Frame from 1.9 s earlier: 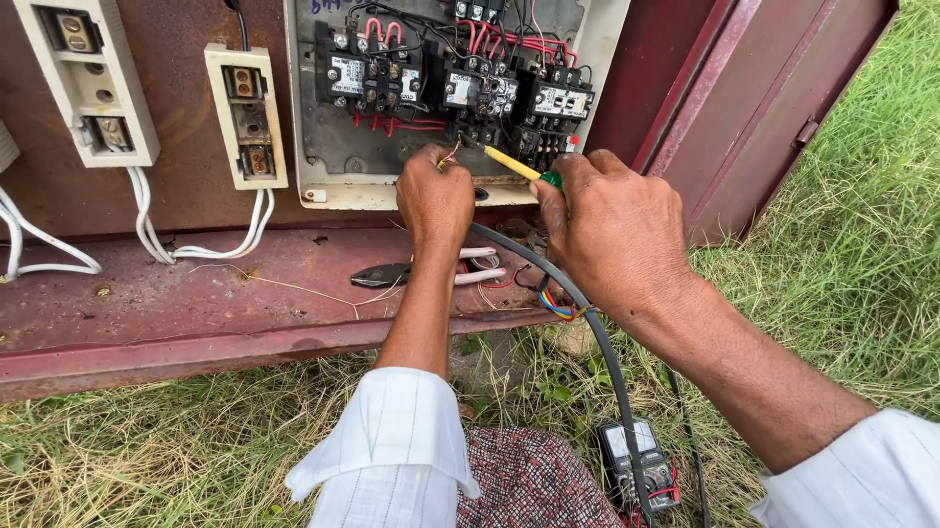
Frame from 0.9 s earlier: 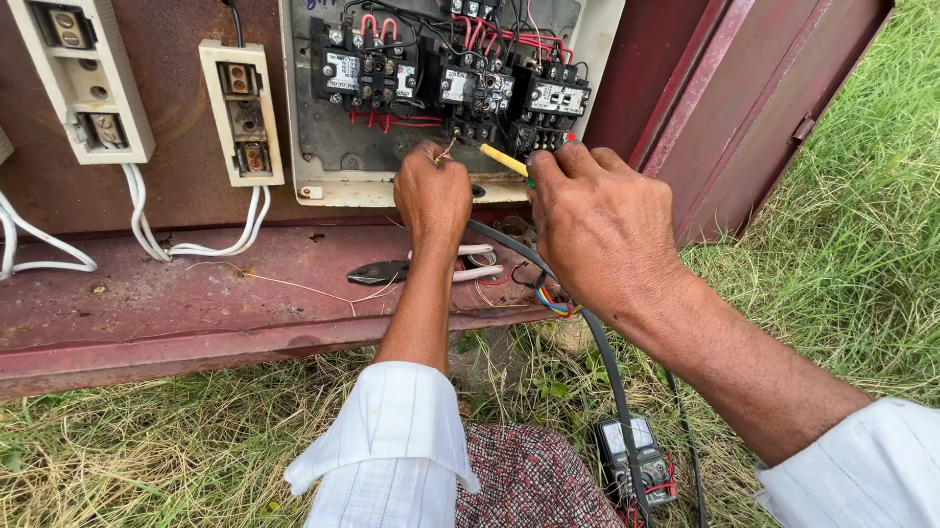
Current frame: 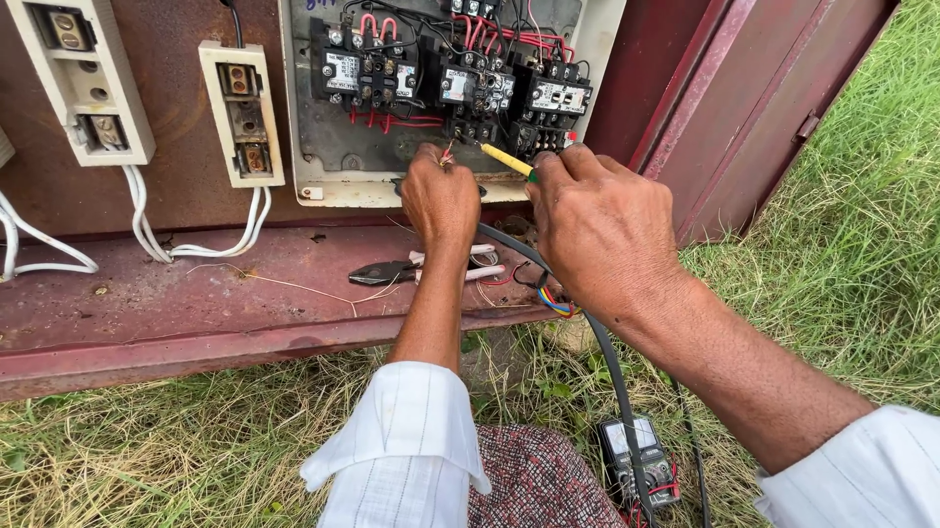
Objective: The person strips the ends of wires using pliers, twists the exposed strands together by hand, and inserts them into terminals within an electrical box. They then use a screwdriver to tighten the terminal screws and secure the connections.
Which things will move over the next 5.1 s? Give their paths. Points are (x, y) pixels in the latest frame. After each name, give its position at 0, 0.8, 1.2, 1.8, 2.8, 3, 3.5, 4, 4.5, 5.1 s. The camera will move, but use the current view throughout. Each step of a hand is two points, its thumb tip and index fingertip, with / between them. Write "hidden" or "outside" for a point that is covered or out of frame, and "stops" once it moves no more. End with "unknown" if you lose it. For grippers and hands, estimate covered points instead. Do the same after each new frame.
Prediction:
yellow screwdriver with green handle: (526, 170) (531, 177) (530, 179) (529, 175) (524, 188) (522, 191) (522, 191) (519, 181) (511, 169) (514, 175)
grey cable with red, yellow and blue wires: (545, 267) (571, 288) (570, 288) (570, 289) (568, 289) (571, 289) (571, 289) (586, 311) (602, 332) (589, 306)
left hand: (449, 180)/(441, 152) (447, 179)/(453, 160) (449, 180)/(459, 165) (446, 174)/(454, 158) (474, 162)/(455, 154) (478, 158)/(458, 153) (476, 160)/(459, 157) (472, 165)/(464, 154) (500, 171)/(492, 130) (489, 162)/(479, 129)
right hand: (530, 193)/(547, 170) (540, 188)/(560, 197) (543, 200)/(572, 185) (532, 194)/(563, 189) (530, 204)/(536, 182) (530, 204)/(532, 182) (534, 203)/(532, 185) (531, 196)/(552, 188) (545, 212)/(545, 169) (518, 197)/(528, 180)

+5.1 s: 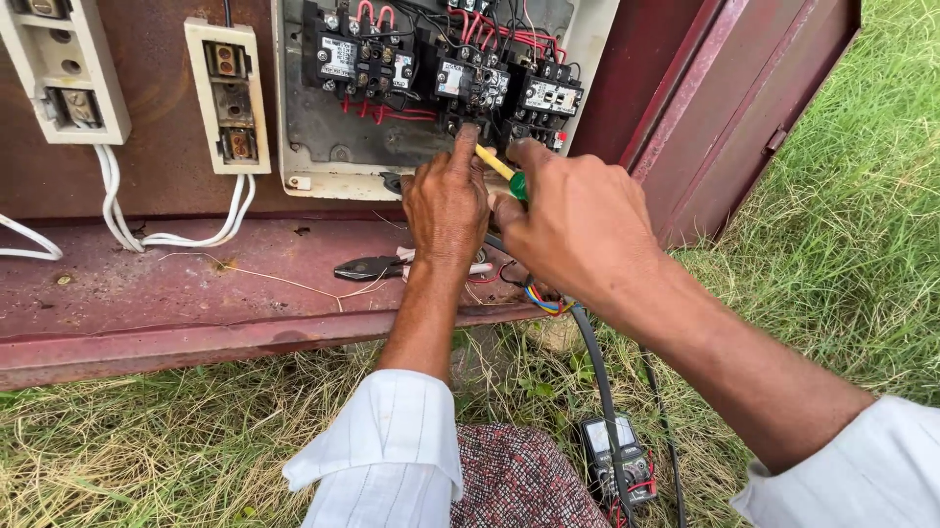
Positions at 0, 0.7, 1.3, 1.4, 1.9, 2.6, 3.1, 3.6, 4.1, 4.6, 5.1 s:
yellow screwdriver with green handle: (510, 175) (520, 179) (513, 170) (514, 171) (532, 183) (543, 197) (533, 203) (498, 219) (481, 225) (474, 219) (465, 225)
grey cable with red, yellow and blue wires: (576, 308) (560, 289) (528, 266) (551, 287) (554, 289) (555, 285) (556, 287) (491, 246) (466, 233) (561, 283) (558, 280)
left hand: (479, 162)/(470, 128) (480, 157)/(469, 125) (459, 190)/(433, 149) (446, 186)/(429, 150) (438, 176)/(428, 151) (435, 161)/(438, 155) (435, 165)/(440, 155) (447, 152)/(444, 140) (448, 156)/(444, 143) (449, 149)/(449, 141) (450, 151)/(451, 139)
right hand: (514, 197)/(522, 180) (529, 200)/(523, 188) (529, 198)/(539, 174) (529, 189)/(545, 177) (546, 212)/(552, 178) (552, 227)/(567, 199) (540, 230)/(552, 205) (509, 245)/(512, 228) (482, 241)/(472, 247) (473, 235)/(468, 243) (463, 240)/(456, 245)

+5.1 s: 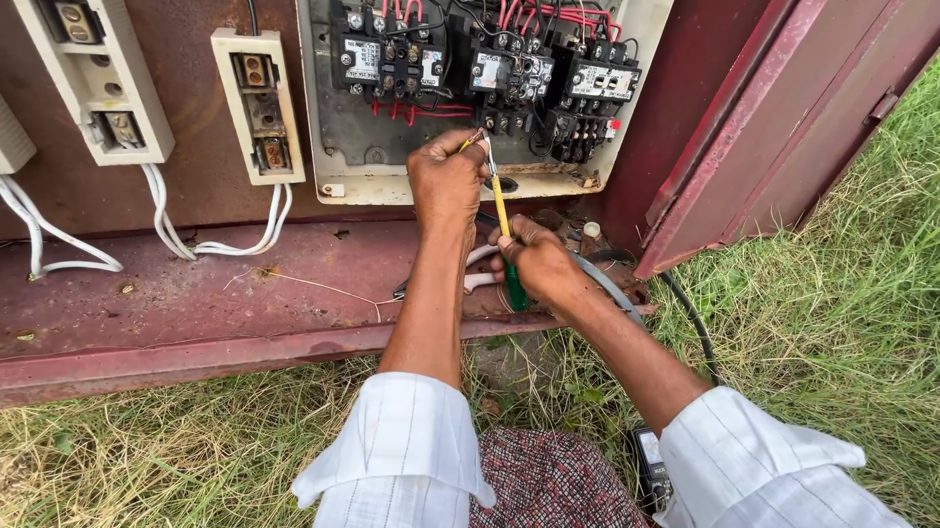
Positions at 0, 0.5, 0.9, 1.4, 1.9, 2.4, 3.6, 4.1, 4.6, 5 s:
yellow screwdriver with green handle: (504, 223) (506, 219) (511, 214) (507, 217) (513, 216) (514, 219) (522, 228) (550, 203) (577, 200) (565, 206)
grey cable with red, yellow and blue wires: (607, 283) (609, 285) (605, 285) (607, 282) (610, 285) (609, 285) (607, 286) (529, 248) (584, 270) (571, 269)
left hand: (485, 144)/(487, 130) (486, 145)/(486, 130) (484, 148)/(487, 133) (475, 146)/(478, 146) (470, 156)/(478, 158) (468, 154)/(472, 151) (479, 167)/(482, 151) (473, 152)/(480, 143) (476, 156)/(488, 140) (488, 157)/(473, 137)
right hand: (502, 239)/(494, 244) (495, 231)/(489, 245) (500, 225)/(496, 243) (498, 223)/(492, 243) (506, 226)/(496, 245) (505, 225)/(494, 233) (518, 248)/(515, 245) (535, 220)/(531, 228) (584, 247)/(593, 203) (569, 240)/(565, 188)

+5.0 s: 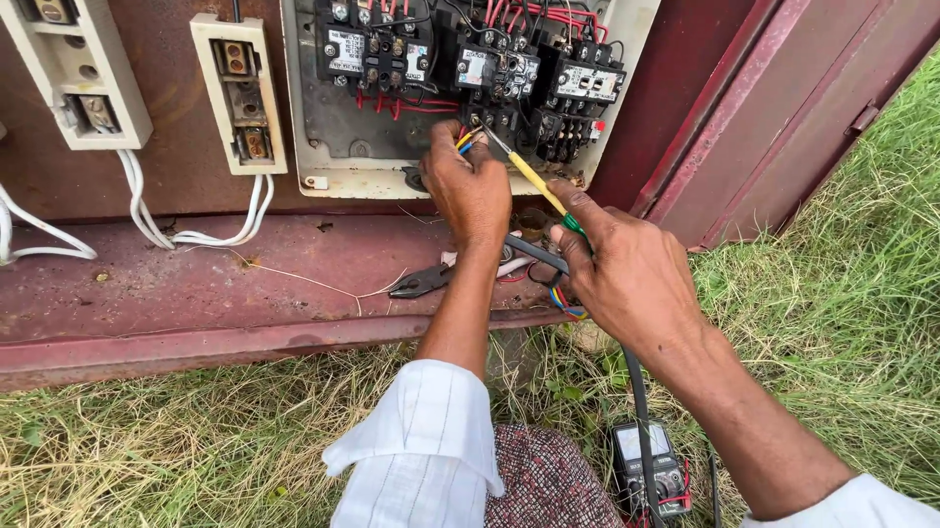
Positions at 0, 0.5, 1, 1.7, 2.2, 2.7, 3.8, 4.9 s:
yellow screwdriver with green handle: (552, 198) (544, 189) (540, 185) (537, 177) (532, 175) (534, 166) (544, 174) (541, 169)
grey cable with red, yellow and blue wires: (557, 263) (556, 264) (554, 262) (563, 269) (559, 266) (577, 280) (579, 282) (584, 289)
right hand: (555, 231)/(553, 181) (557, 232)/(552, 183) (556, 234)/(552, 182) (568, 230)/(555, 174) (561, 229)/(550, 173) (558, 210)/(553, 167) (553, 207)/(586, 175) (554, 175)/(586, 180)

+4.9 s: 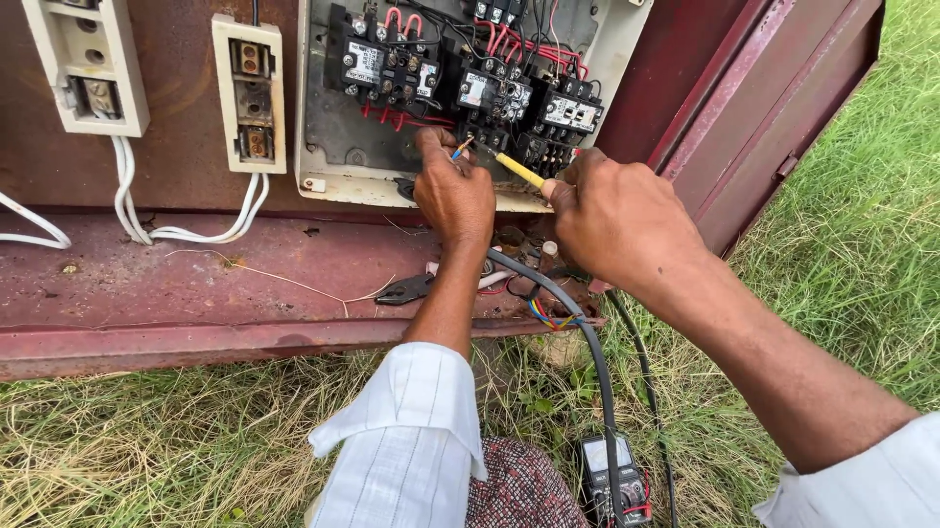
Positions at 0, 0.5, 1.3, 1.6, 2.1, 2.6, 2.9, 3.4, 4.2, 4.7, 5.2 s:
yellow screwdriver with green handle: (539, 182) (548, 195) (530, 186) (527, 182) (519, 164) (531, 174) (526, 170) (542, 181) (530, 174) (528, 162) (522, 200)
grey cable with red, yellow and blue wires: (564, 298) (562, 296) (556, 287) (543, 289) (548, 288) (555, 292) (551, 293) (555, 290) (559, 298) (550, 289) (541, 301)
left hand: (462, 160)/(449, 138) (463, 167)/(450, 144) (411, 175)/(415, 156) (413, 136)/(417, 127) (462, 186)/(465, 143) (489, 175)/(495, 137) (498, 168)/(493, 137) (494, 170)/(496, 137) (496, 163)/(493, 137) (488, 153)/(486, 124) (477, 189)/(448, 135)
right hand: (552, 187)/(577, 194) (558, 197)/(554, 221) (545, 202)/(556, 210) (540, 206)/(554, 208) (548, 220)/(555, 173) (565, 227)/(570, 181) (554, 215)/(573, 191) (552, 197)/(570, 181) (556, 223)/(568, 186) (573, 189)/(601, 174) (536, 209)/(560, 232)

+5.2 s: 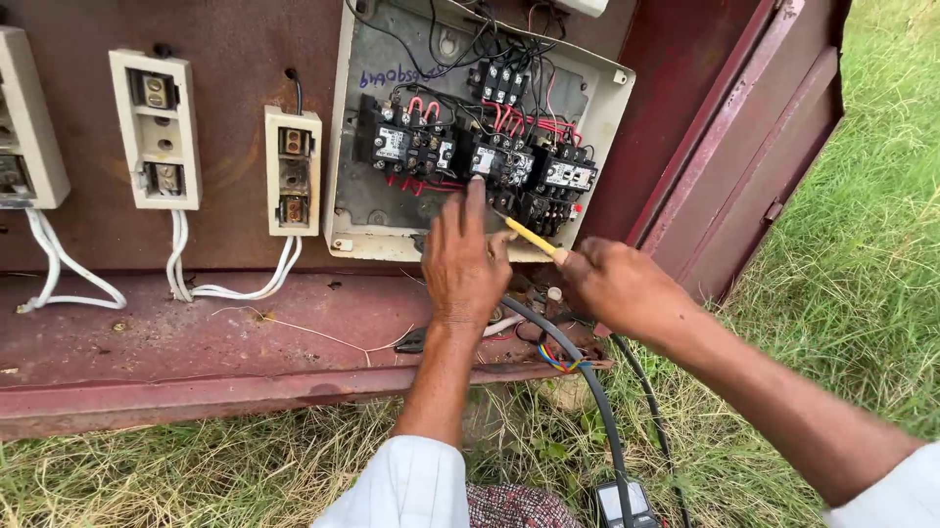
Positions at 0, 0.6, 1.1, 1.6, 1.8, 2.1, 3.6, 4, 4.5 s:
yellow screwdriver with green handle: (546, 246) (590, 212) (540, 211) (560, 198) (557, 195) (551, 191) (564, 227) (572, 266) (572, 260)
grey cable with red, yellow and blue wires: (566, 345) (526, 285) (500, 272) (513, 283) (513, 283) (509, 280) (571, 331) (574, 334) (576, 339)
left hand: (500, 234)/(473, 184) (455, 220)/(463, 194) (473, 215)/(477, 199) (467, 221)/(472, 214) (447, 217)/(455, 204) (473, 234)/(471, 213) (511, 243)/(501, 238) (547, 223)/(514, 211) (536, 216)/(509, 209)
right hand: (561, 256)/(584, 276) (539, 228)/(544, 246) (493, 225)/(490, 203) (510, 211)/(506, 207) (510, 205)/(507, 200) (507, 201)/(504, 197) (549, 258)/(558, 255) (576, 294)/(579, 257) (577, 282)/(572, 244)

